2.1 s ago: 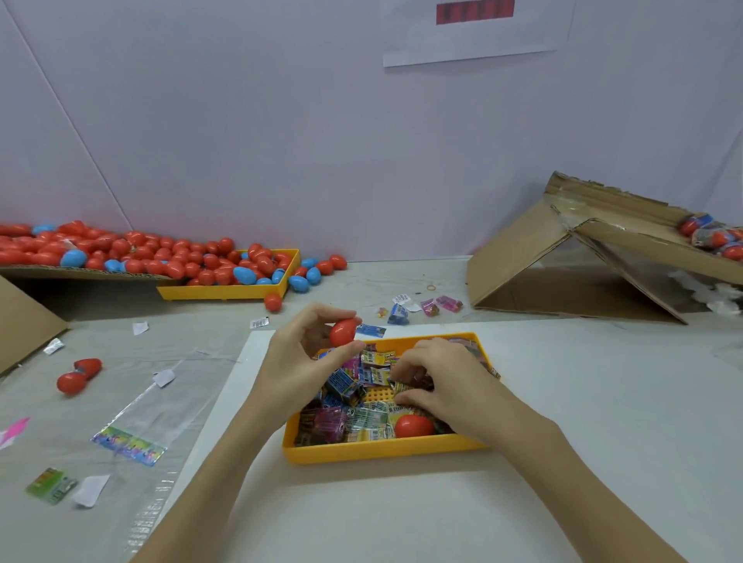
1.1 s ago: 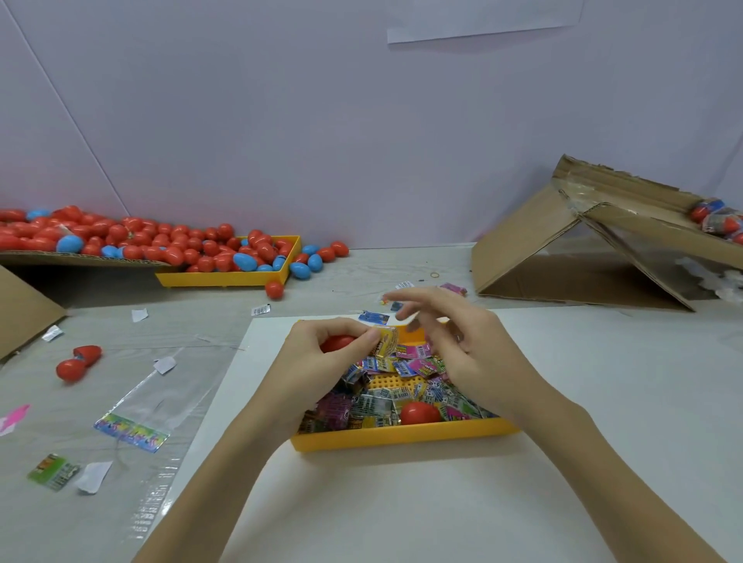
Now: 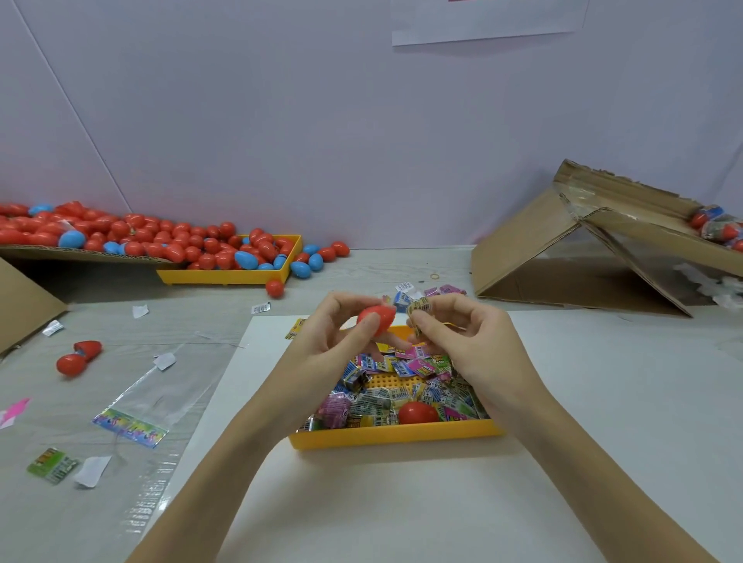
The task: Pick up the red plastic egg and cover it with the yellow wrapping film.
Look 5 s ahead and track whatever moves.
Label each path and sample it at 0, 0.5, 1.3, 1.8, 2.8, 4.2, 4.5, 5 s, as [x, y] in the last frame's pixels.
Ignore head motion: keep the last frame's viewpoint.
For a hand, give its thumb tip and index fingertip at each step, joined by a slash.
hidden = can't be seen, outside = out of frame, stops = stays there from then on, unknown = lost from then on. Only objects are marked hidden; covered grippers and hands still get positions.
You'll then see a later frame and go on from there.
red plastic egg: [376, 318] [378, 315] [386, 330] [385, 328] [384, 331] [380, 323] [376, 318] [391, 324]
yellow wrapping film: [418, 308] [402, 308] [399, 308] [402, 314] [399, 317] [394, 323] [394, 312] [404, 333]
left hand: [373, 316]/[382, 305] [376, 313]/[388, 298] [387, 327]/[384, 292] [382, 324]/[386, 303] [381, 323]/[387, 306] [382, 320]/[379, 300] [384, 324]/[379, 301] [388, 339]/[390, 290]
right hand: [415, 312]/[414, 306] [411, 314]/[405, 300] [414, 311]/[400, 313] [417, 303]/[406, 316] [407, 319]/[402, 327] [406, 322]/[405, 321] [400, 326]/[408, 303] [402, 325]/[385, 329]

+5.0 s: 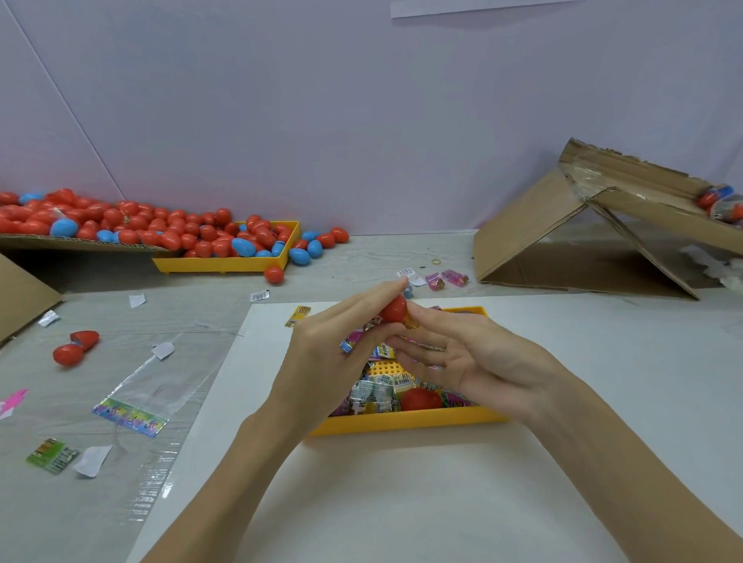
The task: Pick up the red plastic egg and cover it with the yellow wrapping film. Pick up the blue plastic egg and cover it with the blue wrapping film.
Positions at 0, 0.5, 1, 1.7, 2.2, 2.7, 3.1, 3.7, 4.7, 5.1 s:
red plastic egg: [394, 309] [393, 309] [403, 314] [403, 313] [399, 316] [522, 175] [705, 198] stops
yellow wrapping film: [407, 318] [407, 315] [405, 310] [396, 310] [393, 314] [513, 170] [717, 195] stops
blue plastic egg: [300, 257] [300, 257] [300, 257] [300, 257] [300, 257] [300, 257] [300, 257] hidden [353, 303] [353, 315]
left hand: [391, 325]/[392, 274] [401, 326]/[401, 272] [390, 319]/[393, 272] [393, 328]/[401, 279] [401, 331]/[398, 287] [376, 298]/[378, 278] [381, 323]/[382, 326] [300, 258]/[303, 243] [372, 317]/[361, 291] [375, 313]/[386, 295]
right hand: [406, 310]/[388, 315] [401, 303]/[379, 321] [407, 296]/[378, 323] [412, 300]/[383, 314] [408, 302]/[388, 319] [503, 187]/[516, 158] [507, 224]/[507, 201] [420, 307]/[408, 307] [400, 332]/[411, 331] [391, 331]/[418, 342]

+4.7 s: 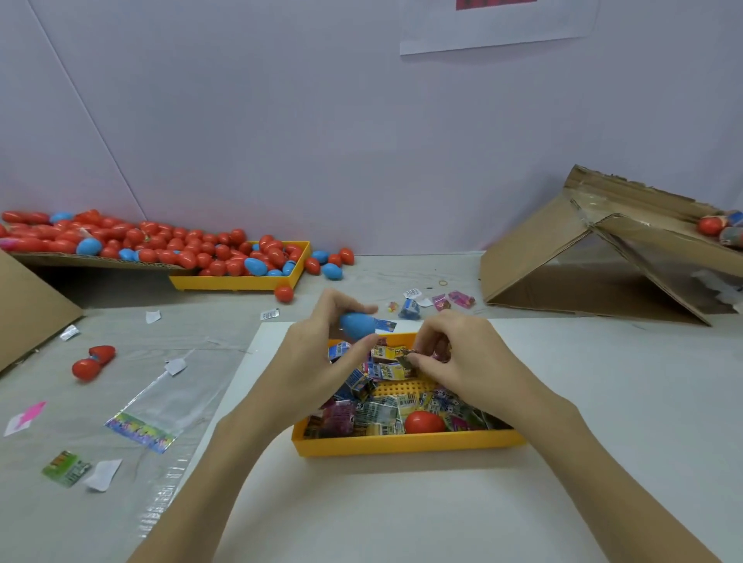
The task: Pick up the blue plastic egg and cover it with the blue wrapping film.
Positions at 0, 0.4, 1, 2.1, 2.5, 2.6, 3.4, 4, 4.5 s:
blue plastic egg: [358, 325] [358, 337] [353, 348] [378, 333] [389, 334] [391, 336] [347, 344] [385, 337] [379, 331]
blue wrapping film: hidden hidden [404, 347] [409, 308] [413, 306] [414, 307] [388, 336] [400, 312] [399, 314]
left hand: [376, 339]/[366, 313] [379, 335]/[390, 317] [399, 343]/[393, 350] [385, 327]/[396, 318] [398, 335]/[399, 317] [397, 331]/[401, 322] [389, 343]/[380, 338] [398, 348]/[383, 306] [389, 336]/[386, 308]
right hand: [404, 354]/[415, 353] [395, 353]/[422, 364] [413, 298]/[402, 339] [422, 303]/[411, 303] [422, 310]/[418, 302] [421, 311]/[418, 303] [392, 342]/[384, 332] [407, 314]/[398, 321] [405, 317]/[397, 322]

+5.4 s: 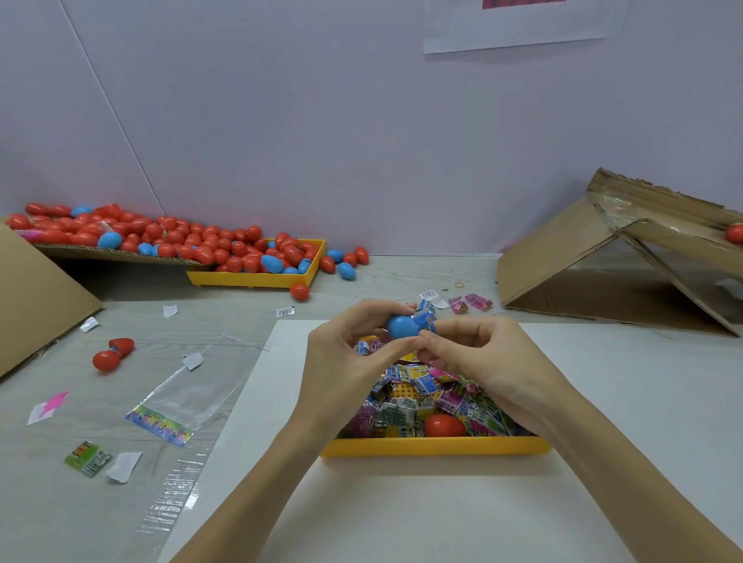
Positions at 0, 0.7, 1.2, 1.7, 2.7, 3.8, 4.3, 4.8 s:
blue plastic egg: [404, 329] [409, 328] [413, 331] [417, 337] outside stops
blue wrapping film: [424, 319] [428, 328] [425, 334] [421, 336] outside stops
blue plastic egg: [346, 270] [346, 270] [346, 270] [346, 270] [346, 270] [394, 306] [369, 331] [374, 346]
left hand: [419, 339]/[407, 309] [421, 341]/[416, 305] [410, 347]/[414, 305] [410, 345]/[414, 301] [367, 306]/[378, 305] [407, 319]/[405, 286] [388, 323]/[408, 331] [417, 357]/[414, 352]
right hand: [423, 335]/[413, 328] [426, 322]/[400, 330] [420, 321]/[394, 336] [416, 319]/[396, 338] [452, 322]/[440, 321] [423, 361]/[424, 363] [440, 349]/[428, 348] [428, 344]/[423, 343]

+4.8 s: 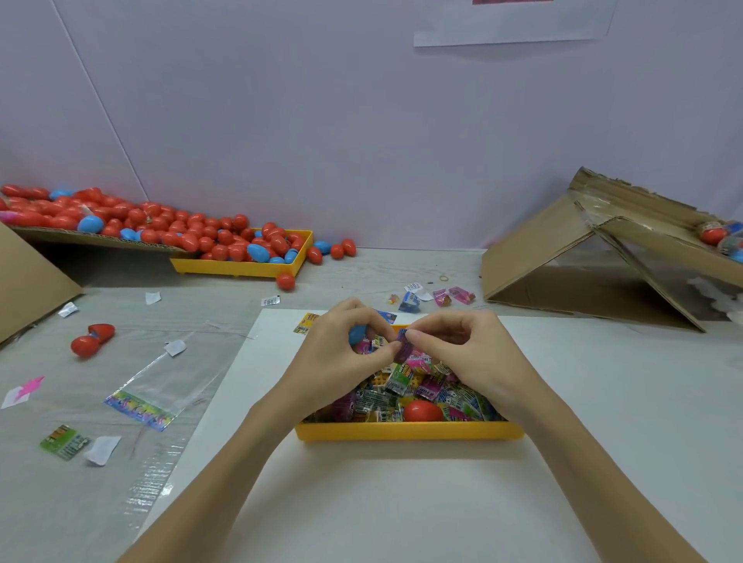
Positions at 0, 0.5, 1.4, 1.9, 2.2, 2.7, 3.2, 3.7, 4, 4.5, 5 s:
blue plastic egg: [356, 333] [356, 337] [350, 329] [360, 322] [380, 317] [397, 325] [400, 325] [402, 325] [400, 324] stops
blue wrapping film: hidden hidden [398, 323] [409, 326] [419, 306] [418, 309] [430, 307] [417, 308] [418, 310] [415, 311] [410, 312]
left hand: [399, 345]/[395, 340] [404, 345]/[393, 344] [391, 324]/[391, 325] [393, 322]/[390, 294] [393, 321]/[401, 304] [403, 328]/[406, 308] [400, 333]/[402, 310] [399, 336]/[398, 300] [394, 334]/[402, 302] [395, 338]/[404, 305] [395, 330]/[402, 307]
right hand: [409, 332]/[405, 331] [414, 326]/[406, 324] [403, 326]/[394, 320] [417, 333]/[394, 324] [432, 311]/[422, 305] [428, 320]/[425, 308] [436, 308]/[430, 301] [428, 313]/[420, 306] [426, 311]/[420, 307] [424, 312]/[415, 310] [414, 326]/[412, 313]

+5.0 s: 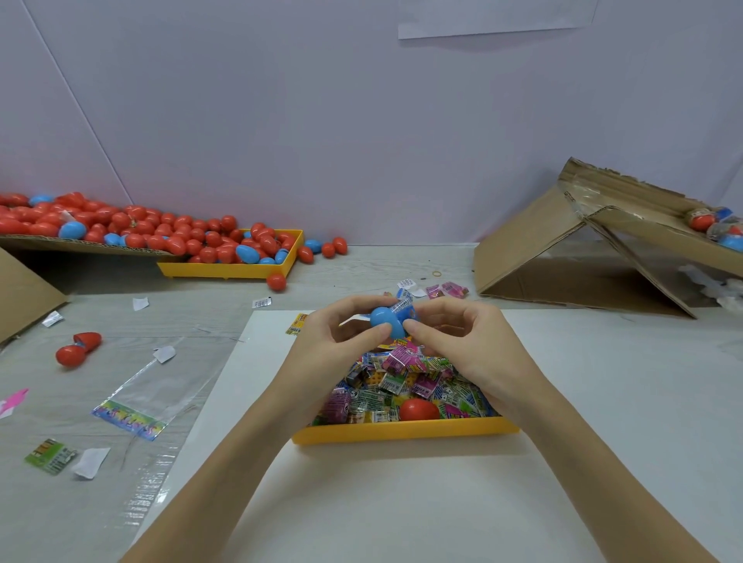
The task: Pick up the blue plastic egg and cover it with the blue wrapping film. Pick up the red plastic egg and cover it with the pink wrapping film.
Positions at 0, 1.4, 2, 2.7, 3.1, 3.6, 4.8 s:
blue plastic egg: [387, 323] [392, 306] [395, 314] [403, 324] [406, 324] [584, 168] [722, 216]
blue wrapping film: [403, 310] [410, 304] [405, 322] [410, 329] [410, 329] [578, 162] [722, 211]
left hand: [388, 329]/[394, 305] [392, 327]/[393, 287] [392, 328]/[391, 276] [392, 337]/[396, 295] [394, 335]/[398, 297] [371, 311]/[379, 294] [288, 283]/[287, 271]
right hand: [407, 324]/[404, 310] [405, 319]/[401, 305] [406, 312]/[386, 325] [406, 315]/[391, 331] [399, 313]/[387, 327] [561, 194]/[575, 151] [409, 327]/[391, 324]

